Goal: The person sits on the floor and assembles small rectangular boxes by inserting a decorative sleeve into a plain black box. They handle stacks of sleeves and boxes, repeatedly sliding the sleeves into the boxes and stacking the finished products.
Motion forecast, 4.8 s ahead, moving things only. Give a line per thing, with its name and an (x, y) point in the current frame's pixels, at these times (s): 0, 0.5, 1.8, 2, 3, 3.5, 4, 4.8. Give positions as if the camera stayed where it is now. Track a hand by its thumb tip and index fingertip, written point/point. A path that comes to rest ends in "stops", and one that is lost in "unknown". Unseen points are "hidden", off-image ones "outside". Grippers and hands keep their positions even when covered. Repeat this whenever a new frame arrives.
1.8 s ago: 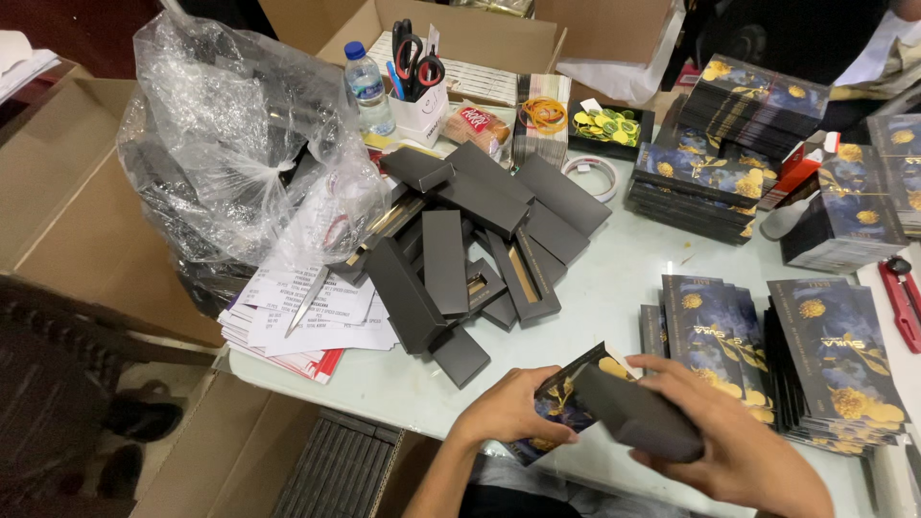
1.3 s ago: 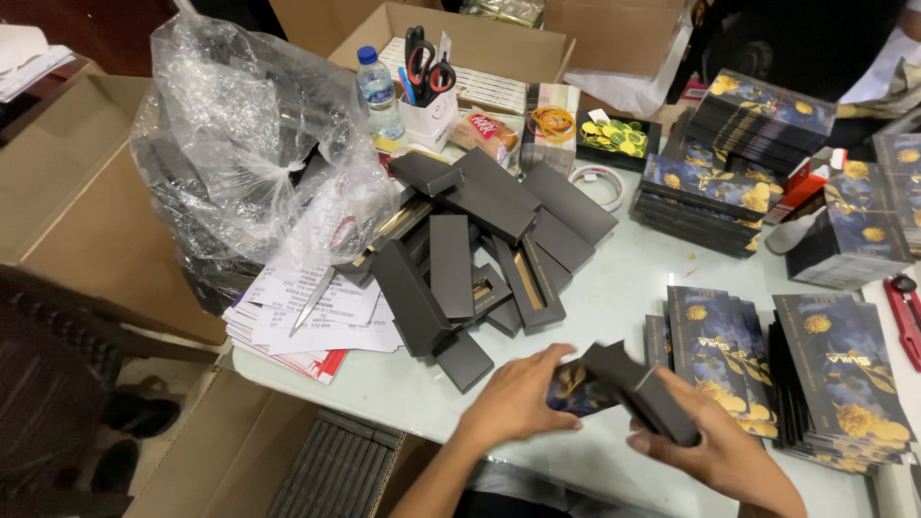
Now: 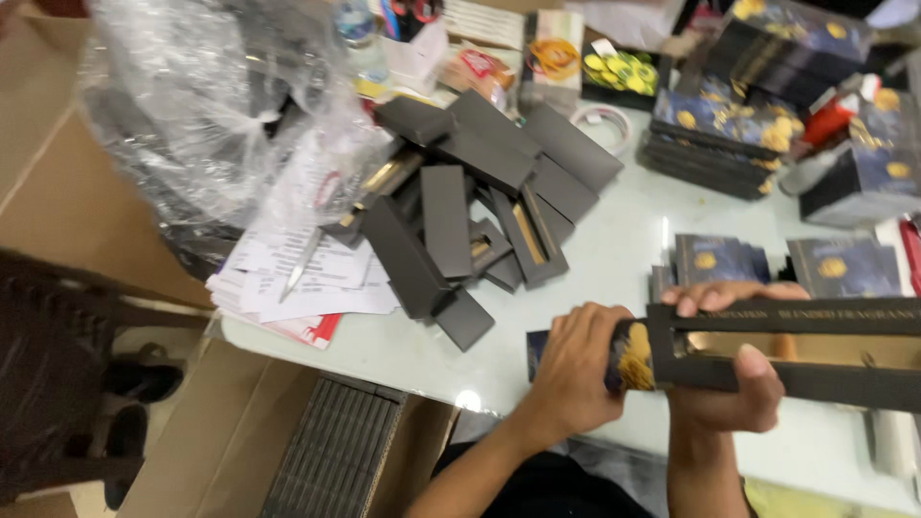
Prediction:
blue floral sleeve: (590, 355) (589, 352) (591, 356) (572, 354) (690, 217) (706, 199) stops
black window box: (799, 350) (825, 362) hidden hidden hidden hidden hidden hidden
blue floral sleeve: (719, 268) (719, 268) (719, 268) (719, 268) (719, 268) (719, 268) (729, 295) (620, 308)
left hand: (615, 389)/(631, 322) (620, 375)/(620, 316) (642, 384)/(649, 329) (634, 385)/(638, 328) (587, 336)/(553, 290) (577, 349)/(568, 321) (575, 349)/(567, 324) (583, 355)/(581, 286)
right hand: (748, 360)/(763, 300) (745, 362)/(766, 306) (609, 372)/(607, 278) (588, 353)/(578, 274) (677, 242)/(655, 246) (657, 191)/(644, 204) (658, 319)/(730, 286) (612, 364)/(645, 285)

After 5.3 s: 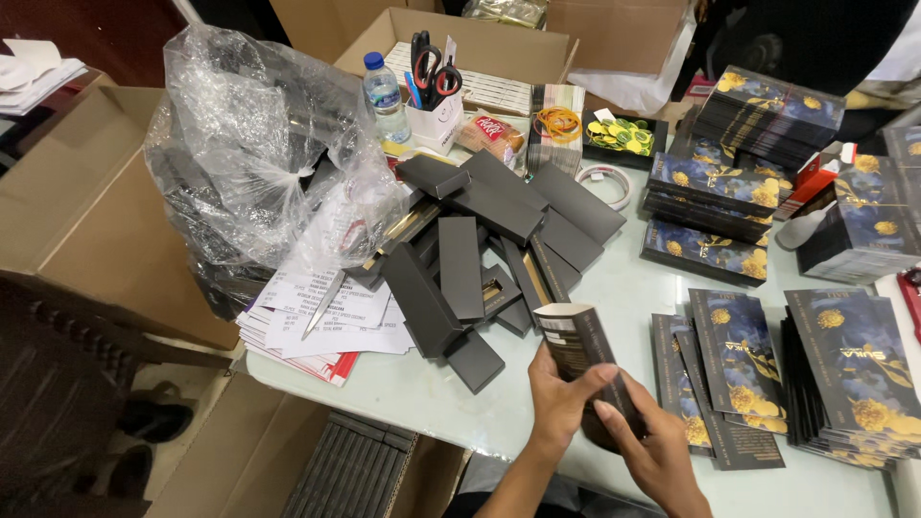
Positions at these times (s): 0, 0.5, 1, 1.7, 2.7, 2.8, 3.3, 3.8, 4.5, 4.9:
blue floral sleeve: (587, 371) (535, 361) (485, 360) (610, 381) (574, 320) (589, 312) (594, 361) (608, 381) (613, 391) (616, 393)
black window box: (538, 281) (538, 281) (541, 282) (644, 379) (663, 403) (684, 395) (864, 398) (833, 381) (867, 417) (875, 429)
left hand: (613, 365)/(591, 342) (563, 360)/(524, 322) (482, 340)/(481, 332) (622, 369)/(622, 344) (552, 325)/(552, 297) (571, 319)/(512, 285) (635, 397)/(629, 340) (656, 413)/(647, 356) (666, 420)/(654, 368) (669, 425)/(665, 372)
right hand: (605, 411)/(611, 368) (561, 411)/(563, 368) (559, 342)/(551, 316) (640, 367)/(601, 343) (655, 400)/(629, 350) (676, 389)/(653, 345) (908, 410)/(868, 335) (804, 389)/(833, 325) (824, 435)/(849, 346) (817, 439)/(844, 351)

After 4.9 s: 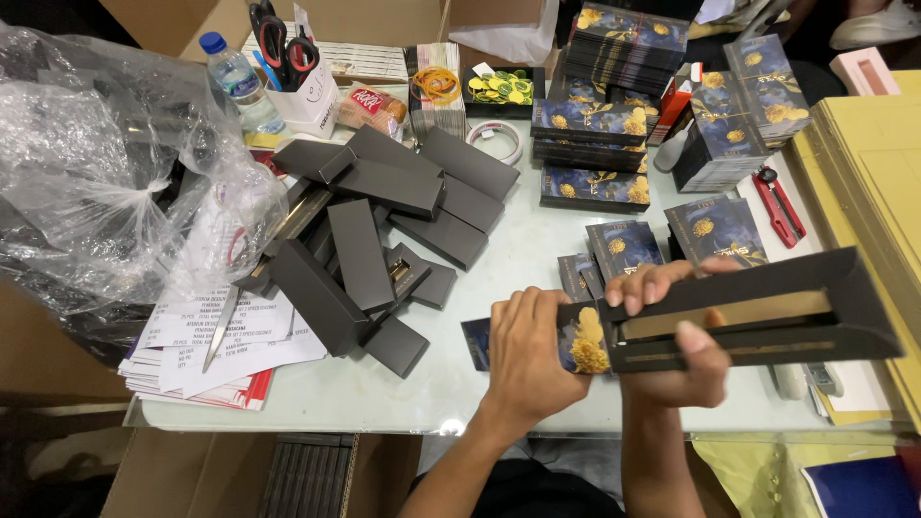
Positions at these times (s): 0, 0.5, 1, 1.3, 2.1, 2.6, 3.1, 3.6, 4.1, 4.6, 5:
blue floral sleeve: (535, 340) (535, 349) (528, 349) (518, 316) (610, 183) stops
black window box: (741, 317) (677, 316) hidden hidden hidden hidden hidden hidden hidden hidden hidden
blue floral sleeve: (627, 252) (627, 252) (627, 252) (627, 252) (622, 255) (593, 252) (516, 314) (488, 290) (487, 311) (450, 330) (433, 324)
left hand: (583, 357)/(570, 310) (572, 367)/(568, 313) (583, 354)/(583, 314) (556, 335)/(548, 264) (522, 356)/(507, 317) (518, 326)/(509, 289) (534, 312)/(515, 286) (525, 302)/(498, 274) (537, 322)/(526, 301) (470, 308)/(482, 309) (488, 307)/(487, 295)
right hand: (699, 338)/(710, 253) (610, 344)/(629, 284) (548, 353)/(540, 262) (599, 300)/(587, 239) (608, 268)/(658, 238) (578, 293)/(628, 232) (540, 353)/(540, 303) (535, 341)/(536, 296) (545, 333)/(526, 294) (524, 360)/(525, 330) (496, 318)/(490, 292)

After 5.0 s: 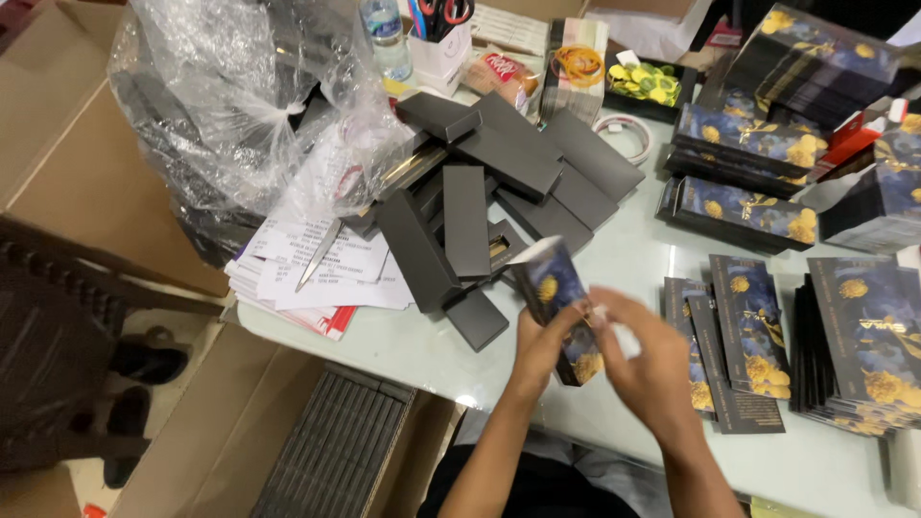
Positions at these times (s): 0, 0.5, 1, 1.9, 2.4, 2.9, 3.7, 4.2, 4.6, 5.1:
blue floral sleeve: (561, 312) (607, 329) (606, 318) (630, 260) (612, 309) (630, 328) (637, 308) (612, 314) (631, 326) (634, 339)
black window box: (465, 220) (465, 219) (751, 242) (698, 330) (883, 337) (827, 300) (808, 316) (733, 341) outside (884, 378)
left hand: (585, 306)/(582, 293) (603, 322)/(583, 290) (606, 314)/(595, 292) (628, 275)/(569, 235) (618, 342)/(642, 285) (640, 361)/(655, 303) (636, 345)/(638, 276) (618, 332)/(651, 283) (652, 368)/(654, 300) (661, 377)/(673, 311)
right hand: (596, 320)/(595, 292) (460, 241)/(500, 201) (749, 265)/(750, 225) (662, 355)/(662, 344) outside/(826, 296) (797, 291)/(791, 280) (842, 337)/(756, 265) (723, 349)/(669, 295) (920, 382)/outside (807, 377)/(840, 322)

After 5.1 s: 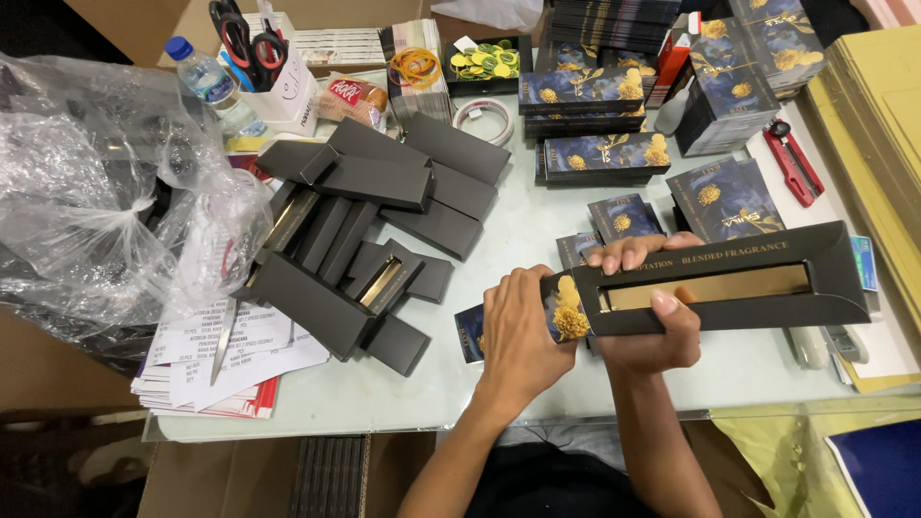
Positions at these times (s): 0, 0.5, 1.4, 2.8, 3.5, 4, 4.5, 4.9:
blue floral sleeve: (521, 319) (528, 321) (526, 321) (528, 332) (547, 297) (620, 142) stops
black window box: (715, 283) (720, 305) (693, 282) hidden hidden hidden hidden hidden
left hand: (564, 342)/(552, 278) (563, 351)/(557, 287) (563, 347)/(557, 286) (585, 344)/(577, 294) (583, 330)/(512, 227) (542, 348)/(501, 299) (540, 350)/(518, 311) (532, 339)/(519, 308)
right hand: (661, 304)/(675, 243) (666, 322)/(676, 264) (619, 307)/(627, 251) (535, 314)/(539, 236) (543, 362)/(545, 341) (591, 183)/(584, 178) (606, 257)/(658, 223) (609, 265)/(658, 217)

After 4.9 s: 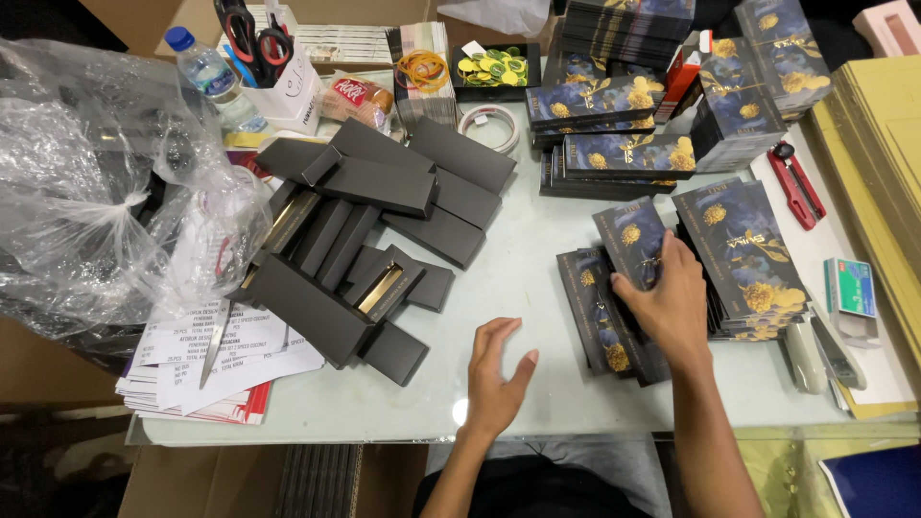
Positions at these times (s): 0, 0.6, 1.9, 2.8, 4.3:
blue floral sleeve: (640, 259) (493, 379) (438, 384) (374, 480) (570, 408)
black window box: (381, 288) (381, 288) (379, 296) (556, 298) (658, 245)
left hand: (534, 352)/(521, 319) (532, 331)/(507, 312) (516, 327)/(497, 316) (471, 348)/(488, 329) (512, 353)/(503, 297)
right hand: (613, 279)/(664, 232) (540, 370)/(534, 320) (411, 310)/(390, 285) (599, 326)/(626, 252) (681, 264)/(618, 205)

